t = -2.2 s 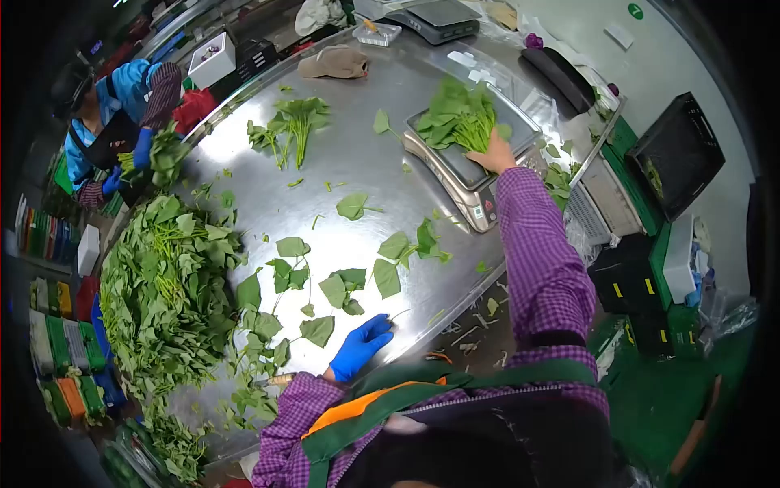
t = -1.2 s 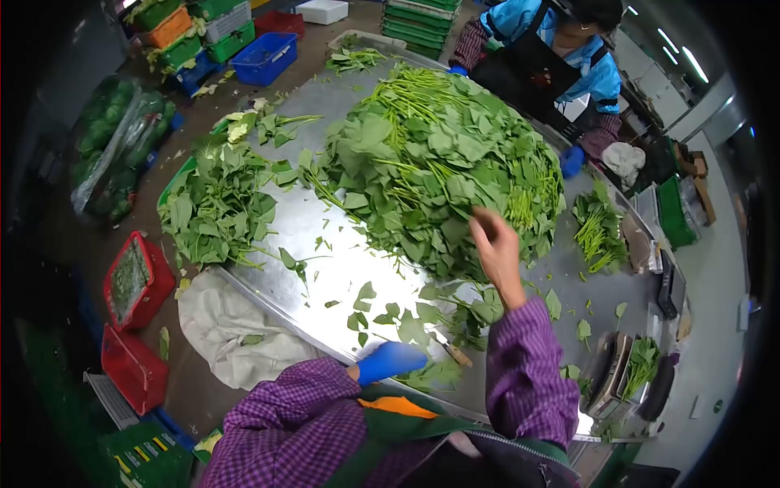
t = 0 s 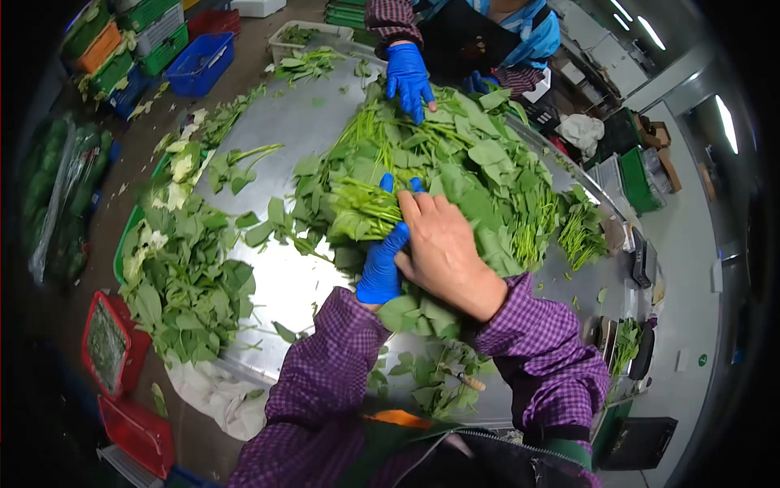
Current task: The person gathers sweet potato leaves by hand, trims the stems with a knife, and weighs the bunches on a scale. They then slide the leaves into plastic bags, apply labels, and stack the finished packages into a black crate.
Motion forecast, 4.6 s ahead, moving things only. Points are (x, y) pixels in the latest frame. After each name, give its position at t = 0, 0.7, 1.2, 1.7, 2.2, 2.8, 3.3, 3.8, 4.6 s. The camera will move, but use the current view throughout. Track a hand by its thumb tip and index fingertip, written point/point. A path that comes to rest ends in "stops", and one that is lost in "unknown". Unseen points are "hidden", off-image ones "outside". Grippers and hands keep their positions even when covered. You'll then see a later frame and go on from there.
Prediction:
large bunch of sweet potato leaves: (402, 238) (374, 331) (380, 357) (377, 355) (386, 355) (389, 353) (384, 344) (307, 352) (344, 365)
curved knife with wooden handle: (463, 378) (463, 378) (463, 378) (463, 378) hidden hidden hidden (471, 385) (459, 405)
left hand: (406, 225)/(401, 197) (400, 348)/(417, 318) (428, 389)/(444, 370) (451, 388)/(451, 363) (464, 393)/(468, 372) (480, 391)/(482, 370) (485, 388)/(489, 369) (399, 389)/(406, 367) (434, 407)/(447, 386)
right hand: (406, 249)/(412, 194) (422, 356)/(444, 313) (453, 383)/(457, 346) (475, 369)/(482, 362) (487, 363)/(495, 346) (500, 361)/(507, 348) (518, 324)/(498, 319) (473, 390)/(475, 379) (473, 420)/(478, 406)

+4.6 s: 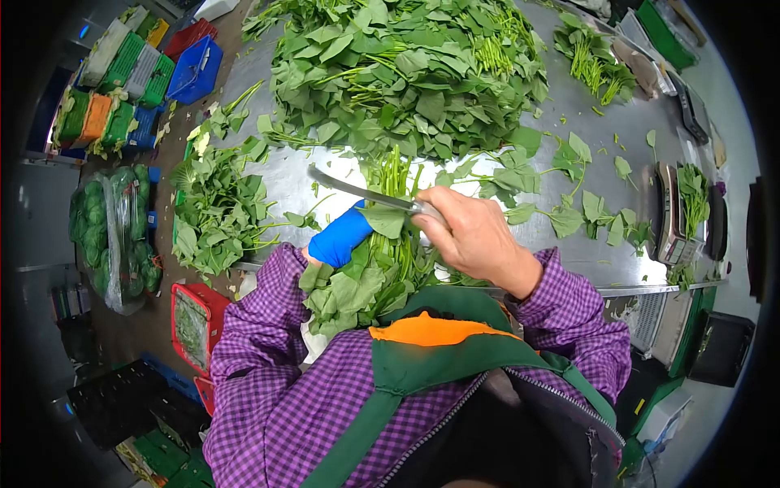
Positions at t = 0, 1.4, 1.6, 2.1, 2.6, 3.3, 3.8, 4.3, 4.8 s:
large bunch of sweet potato leaves: (375, 250) (365, 246) (382, 260) (383, 256) (383, 257) (377, 212) (392, 225) (399, 229) (411, 245)
curved knife with wooden handle: (392, 201) (478, 203) (391, 208) (480, 238) stops
left hand: (394, 227)/(411, 204) (356, 234)/(374, 200) (371, 248)/(397, 239) (362, 246)/(390, 234) (370, 249)/(405, 220) (390, 182)/(389, 155) (407, 197)/(408, 172) (408, 202)/(414, 169) (382, 251)/(402, 223)
right hand: (419, 223)/(429, 206) (480, 209)/(478, 205) (425, 211)/(425, 202) (491, 211)/(494, 195) (443, 142)/(439, 143) (404, 175)/(399, 150) (417, 178)/(421, 168) (424, 174)/(426, 163) (448, 289)/(431, 256)

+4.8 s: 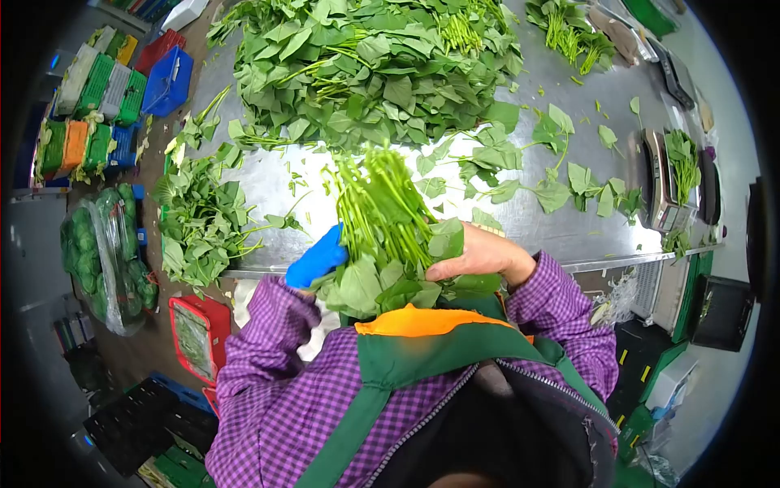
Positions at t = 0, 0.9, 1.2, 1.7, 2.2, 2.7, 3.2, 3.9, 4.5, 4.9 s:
large bunch of sweet potato leaves: (388, 238) (375, 251) (378, 235) (421, 251) (426, 259) (426, 259) (425, 259) (429, 264) (424, 265) (422, 264)
left hand: (358, 247)/(378, 215) (353, 257)/(372, 249) (356, 234)/(372, 228) (397, 260)/(412, 240) (399, 262)/(409, 241) (400, 269)/(410, 249) (401, 281)/(411, 253) (412, 287)/(422, 255) (403, 284)/(414, 256) (401, 271)/(412, 250)
right hand: (429, 282)/(409, 248) (400, 254)/(396, 247) (395, 232)/(388, 241) (515, 296)/(505, 275) (500, 209)/(509, 199) (502, 211)/(506, 195) (502, 187)/(510, 181) (458, 181)/(458, 170) (504, 147)/(497, 138) (468, 208)/(466, 203)

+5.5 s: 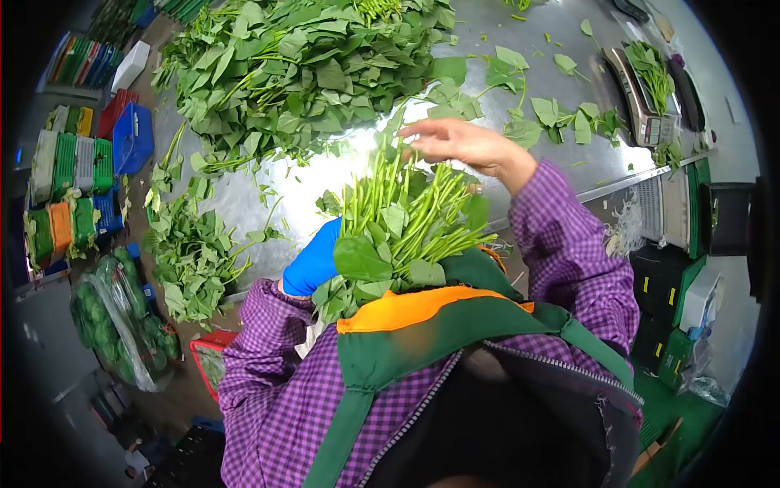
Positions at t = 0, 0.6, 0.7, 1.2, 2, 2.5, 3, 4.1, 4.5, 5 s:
large bunch of sweet potato leaves: (392, 238) (391, 234) (392, 235) (393, 238) (387, 237) (379, 236) (380, 233) (378, 235) stops
left hand: (371, 249)/(381, 225) (368, 245)/(378, 225) (373, 246)/(383, 223) (361, 246)/(369, 232) (353, 238)/(362, 230) (343, 246)/(351, 241) (343, 247)/(352, 243) (339, 246)/(348, 244) (336, 251)/(346, 247) (338, 253)/(347, 247)
right hand: (415, 151)/(402, 139) (419, 169)/(410, 154) (399, 203)/(391, 190) (445, 194)/(436, 171) (477, 157)/(478, 138) (477, 163)/(473, 148) (477, 142)/(474, 139) (495, 128)/(487, 132) (464, 146)/(457, 145) (459, 149)/(446, 145)

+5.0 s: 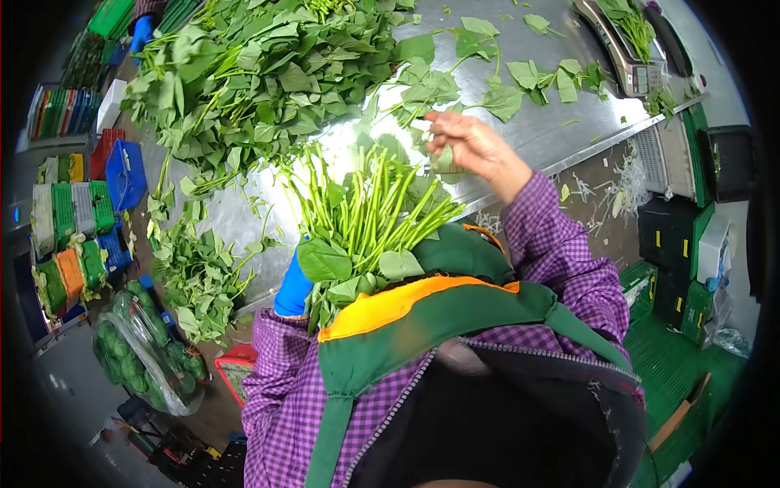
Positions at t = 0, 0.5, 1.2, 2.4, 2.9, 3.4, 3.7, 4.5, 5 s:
large bunch of sweet potato leaves: (362, 232) (357, 233) (355, 231) (355, 237) (354, 237) (360, 247) (357, 243) (353, 240) (368, 248)
left hand: (327, 253)/(336, 245) (325, 256)/(332, 246) (325, 256)/(331, 243) (319, 259)/(329, 238) (319, 265)/(316, 236) (330, 255)/(344, 240) (347, 268)/(352, 226) (348, 269)/(357, 223) (351, 256)/(370, 216)
right hand: (432, 127)/(420, 125) (423, 131)/(414, 129) (456, 163)/(448, 159) (454, 132)/(442, 125) (426, 161)/(411, 157) (435, 168)/(423, 150) (419, 136)/(406, 123) (381, 149)/(380, 138) (343, 195)/(316, 163)

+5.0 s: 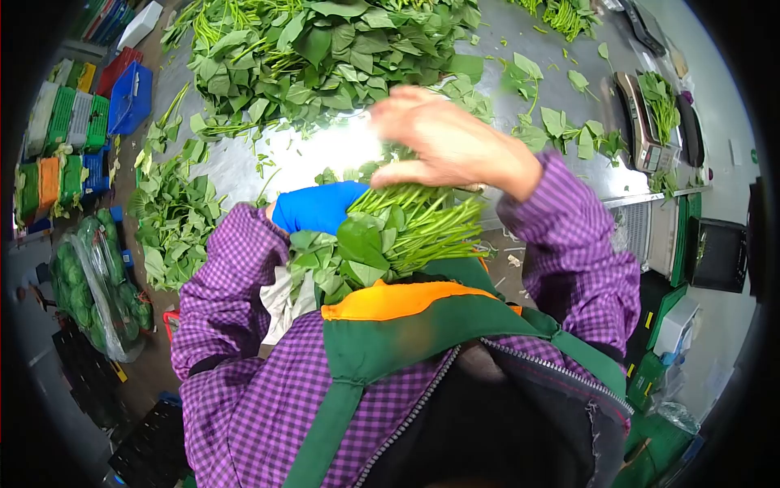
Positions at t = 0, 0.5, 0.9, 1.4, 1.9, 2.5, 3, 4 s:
large bunch of sweet potato leaves: (390, 234) (393, 174) (379, 133) (368, 157) (359, 148) (375, 132) (350, 144) (577, 165)
curved knife with wooden handle: (455, 182) (455, 182) (455, 182) (455, 182) (455, 182) (458, 189) (461, 196) (584, 234)
left hand: (374, 238)/(397, 204) (291, 216)/(308, 214) (380, 213)/(394, 208) (363, 189)/(372, 183) (389, 190)/(392, 173) (350, 172)/(349, 152) (280, 121)/(301, 86) (547, 150)/(575, 124)
right hand: (394, 174)/(375, 134) (429, 229)/(421, 208) (400, 186)/(398, 160) (393, 184)/(392, 187) (403, 176)/(402, 181) (439, 184)/(437, 167) (470, 203)/(464, 173) (591, 245)/(580, 243)

